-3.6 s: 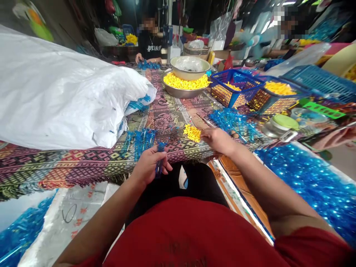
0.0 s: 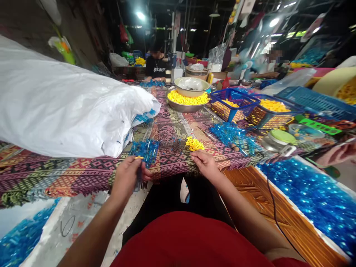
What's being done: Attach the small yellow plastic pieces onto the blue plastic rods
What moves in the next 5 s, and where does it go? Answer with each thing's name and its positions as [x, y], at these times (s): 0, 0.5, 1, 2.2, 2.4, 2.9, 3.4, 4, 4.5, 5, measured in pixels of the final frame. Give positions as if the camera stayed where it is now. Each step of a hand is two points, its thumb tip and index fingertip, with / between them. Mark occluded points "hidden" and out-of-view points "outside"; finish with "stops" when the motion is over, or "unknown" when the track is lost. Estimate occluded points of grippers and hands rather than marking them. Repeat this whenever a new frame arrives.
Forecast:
translucent blue plastic rod: [139, 171] [128, 166] [128, 169] [130, 161] [129, 162] [129, 166] [127, 166] [161, 168] stops
small yellow plastic piece: [139, 158] [126, 158] [125, 158] [125, 158] [125, 157] [128, 157] [124, 156] [163, 161] stops
left hand: [144, 159]/[143, 164] [131, 158]/[130, 162] [130, 158]/[129, 162] [131, 157]/[131, 162] [131, 158]/[130, 162] [131, 158]/[131, 161] [130, 157]/[129, 162] [164, 162]/[163, 167] [163, 162]/[162, 168] [166, 162]/[166, 166]
right hand: [191, 157]/[188, 157] [193, 157]/[192, 159] [193, 157]/[192, 159] [187, 207]/[188, 203] [190, 206]/[190, 203] [186, 188]/[188, 191] [200, 152]/[199, 153] [182, 152]/[182, 153] [182, 151]/[182, 155] [180, 154]/[180, 155]

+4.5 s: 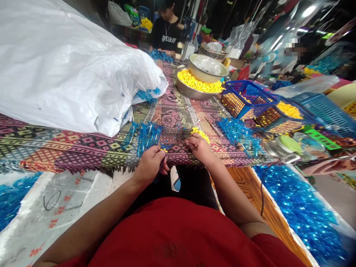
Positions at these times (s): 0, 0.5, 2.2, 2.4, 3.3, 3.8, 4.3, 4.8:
translucent blue plastic rod: [163, 158] [165, 157] [175, 157] [175, 157] [175, 157] [176, 155] [176, 165] [175, 160]
small yellow plastic piece: [165, 151] [167, 149] [177, 155] [177, 156] [176, 153] [177, 151] [178, 151] hidden
left hand: [167, 151]/[165, 157] [170, 151]/[169, 156] [177, 158]/[176, 166] [178, 158]/[176, 166] [175, 157]/[177, 160] [178, 157]/[180, 160] [181, 153]/[184, 156] [177, 155]/[179, 161]
right hand: [187, 142]/[185, 146] [185, 144]/[184, 145] [183, 153]/[178, 153] [184, 155]/[177, 153] [182, 152]/[176, 152] [183, 154]/[175, 152] [185, 153]/[179, 156] [180, 155]/[177, 158]

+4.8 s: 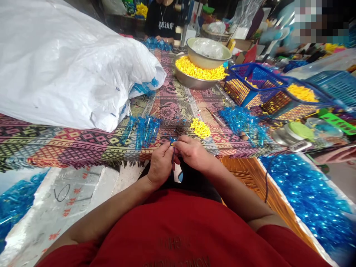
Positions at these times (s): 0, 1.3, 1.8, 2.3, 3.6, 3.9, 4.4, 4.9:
translucent blue plastic rod: [172, 152] [175, 149] [173, 155] hidden [164, 157] [163, 158] [170, 157] [178, 155]
small yellow plastic piece: hidden [174, 145] [174, 144] hidden [166, 143] [164, 142] [170, 142] [180, 141]
right hand: [178, 147]/[175, 150] [183, 146]/[177, 148] [181, 147]/[177, 150] [173, 146]/[172, 147] [193, 139]/[191, 139] [190, 137]/[188, 133] [222, 134]/[225, 136] [193, 148]/[188, 141]

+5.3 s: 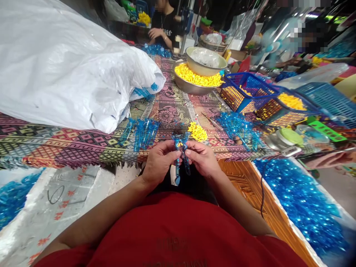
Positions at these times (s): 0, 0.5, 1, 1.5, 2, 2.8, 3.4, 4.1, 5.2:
translucent blue plastic rod: [177, 158] [178, 157] [177, 157] [177, 157] [177, 155] [182, 148] [174, 149] [170, 150] [170, 171]
small yellow plastic piece: [180, 145] [180, 144] [180, 145] [181, 145] hidden hidden hidden [170, 143] [180, 160]
translucent blue plastic rod: [186, 156] [185, 156] [182, 156] [180, 156] [179, 154] [183, 148] [175, 148] [171, 149] [171, 171]
left hand: [182, 152]/[181, 146] [182, 152]/[184, 145] [181, 152]/[187, 146] [180, 152]/[185, 155] [181, 151]/[183, 139] [180, 160]/[183, 159] [177, 146]/[177, 148] [178, 150]/[176, 149] [179, 166]/[183, 170]
right hand: [186, 152]/[182, 146] [185, 152]/[183, 146] [183, 152]/[183, 145] [181, 151]/[183, 146] [180, 148]/[185, 146] [183, 143]/[187, 146] [170, 157]/[176, 160] [167, 166]/[169, 177] [187, 160]/[179, 152]

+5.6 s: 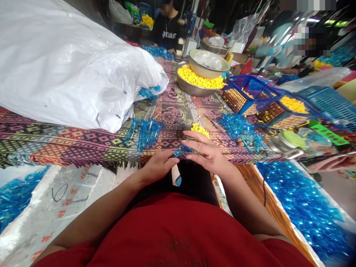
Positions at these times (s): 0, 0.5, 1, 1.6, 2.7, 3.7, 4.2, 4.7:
translucent blue plastic rod: [177, 155] [172, 145] [184, 150] [191, 143] [183, 143] [188, 159] [82, 143] hidden
translucent blue plastic rod: [179, 155] [173, 145] [185, 150] [192, 142] [185, 143] [189, 158] [83, 142] hidden
left hand: [180, 160]/[181, 162] [172, 148]/[169, 141] [186, 153]/[182, 153] [179, 159]/[181, 143] [177, 153]/[177, 135] [188, 166]/[191, 162] [95, 147]/[98, 145] [68, 139]/[73, 140]
right hand: [188, 156]/[181, 143] [186, 151]/[183, 145] [186, 155]/[182, 144] [212, 138]/[210, 130] [193, 152]/[189, 143] [184, 155]/[185, 152] [192, 143]/[190, 135] [190, 143]/[188, 140]

